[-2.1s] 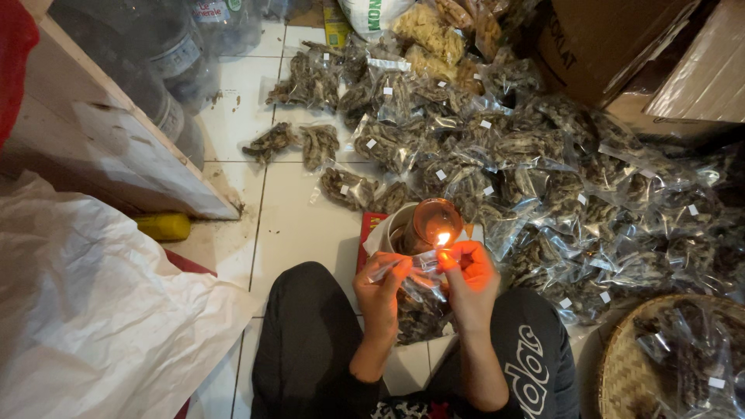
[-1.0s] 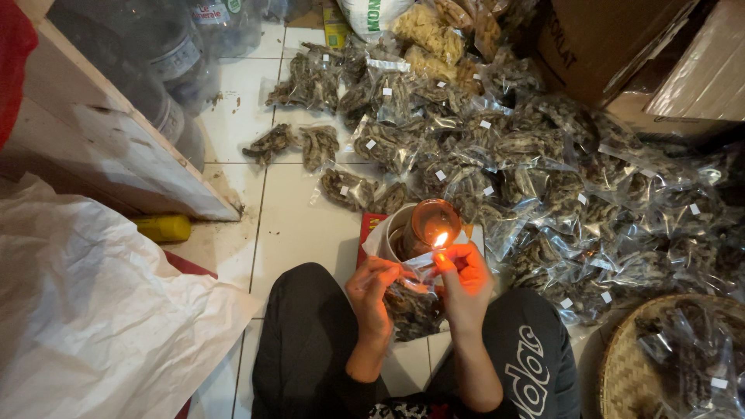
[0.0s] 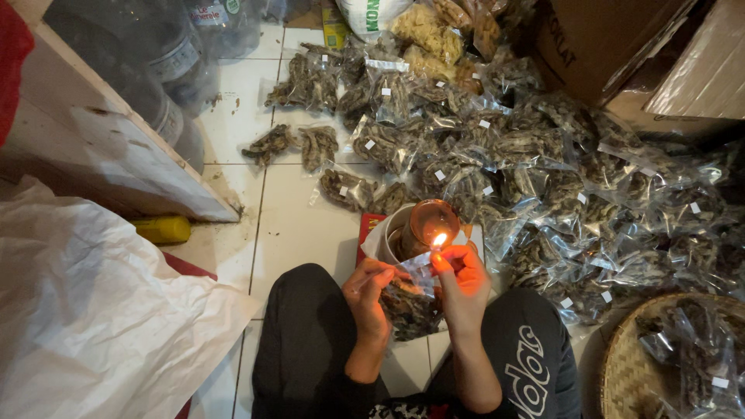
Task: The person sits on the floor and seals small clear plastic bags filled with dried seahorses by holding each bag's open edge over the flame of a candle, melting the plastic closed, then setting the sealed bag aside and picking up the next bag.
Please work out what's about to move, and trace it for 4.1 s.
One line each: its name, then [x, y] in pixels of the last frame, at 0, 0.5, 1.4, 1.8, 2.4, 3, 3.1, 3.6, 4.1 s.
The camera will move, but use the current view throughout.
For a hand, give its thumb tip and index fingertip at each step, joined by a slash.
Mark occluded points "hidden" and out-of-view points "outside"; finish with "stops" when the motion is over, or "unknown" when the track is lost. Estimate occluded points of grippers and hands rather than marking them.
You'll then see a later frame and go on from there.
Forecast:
clear plastic bag of dried seahorses: [412, 303] [417, 309] [441, 297] [448, 300] [448, 295] stops
left hand: [386, 273]/[393, 277] [406, 291]/[406, 288] [425, 267]/[417, 263] [431, 273]/[425, 265] [428, 264]/[424, 262] stops
right hand: [439, 258]/[439, 255] [446, 295]/[463, 269] [472, 265]/[468, 261] [479, 261]/[476, 254] [480, 262]/[479, 254] [489, 260]/[488, 254] [489, 261]/[489, 254] [494, 262]/[493, 258] [496, 265]/[495, 263]

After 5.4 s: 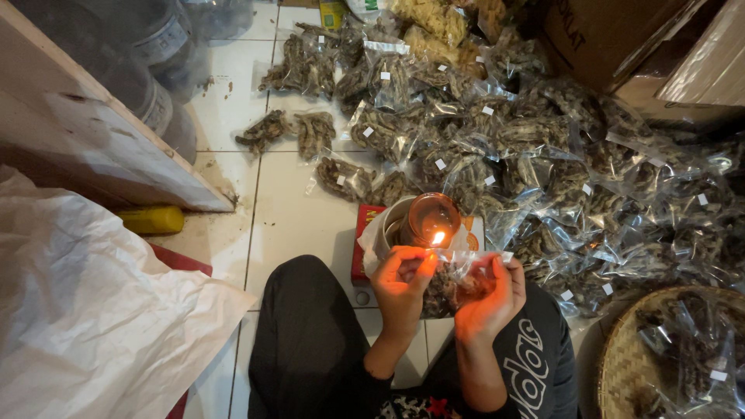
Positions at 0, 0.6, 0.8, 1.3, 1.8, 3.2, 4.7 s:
clear plastic bag of dried seahorses: [452, 283] [452, 283] [453, 283] [449, 291] [458, 309] hidden hidden
clear plastic bag of dried seahorses: hidden hidden hidden hidden hidden [688, 325] [466, 326]
left hand: [432, 260]/[426, 257] [430, 260]/[426, 257] [430, 259]/[426, 255] [436, 266]/[433, 263] [440, 290]/[436, 284] [448, 292]/[449, 292] [472, 363]/[457, 320]
right hand: [502, 261]/[502, 263] [501, 262]/[500, 263] [501, 263]/[499, 263] [502, 268]/[537, 256] [496, 297]/[492, 287] [676, 316]/[737, 327] [460, 347]/[486, 286]

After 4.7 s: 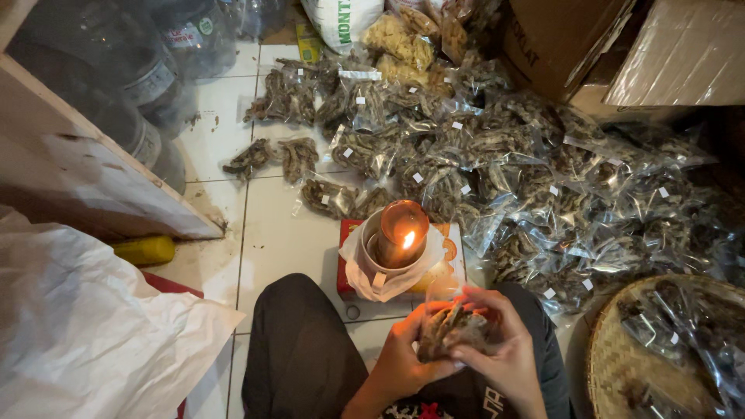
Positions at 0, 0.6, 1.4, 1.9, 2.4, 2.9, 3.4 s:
clear plastic bag of dried seahorses: [454, 329] [443, 388] [440, 367] [441, 361] [432, 365] [424, 360] [419, 352]
left hand: [461, 365]/[444, 324] [406, 345]/[442, 347] [441, 352]/[441, 322] [412, 324]/[421, 304] [393, 324]/[418, 323] [428, 324]/[410, 291] [419, 317]/[417, 307]
right hand: [450, 351]/[471, 290] [483, 361]/[460, 364] [457, 320]/[449, 312] [484, 311]/[470, 313] [486, 327]/[472, 315] [477, 323]/[462, 310] [473, 328]/[453, 315]

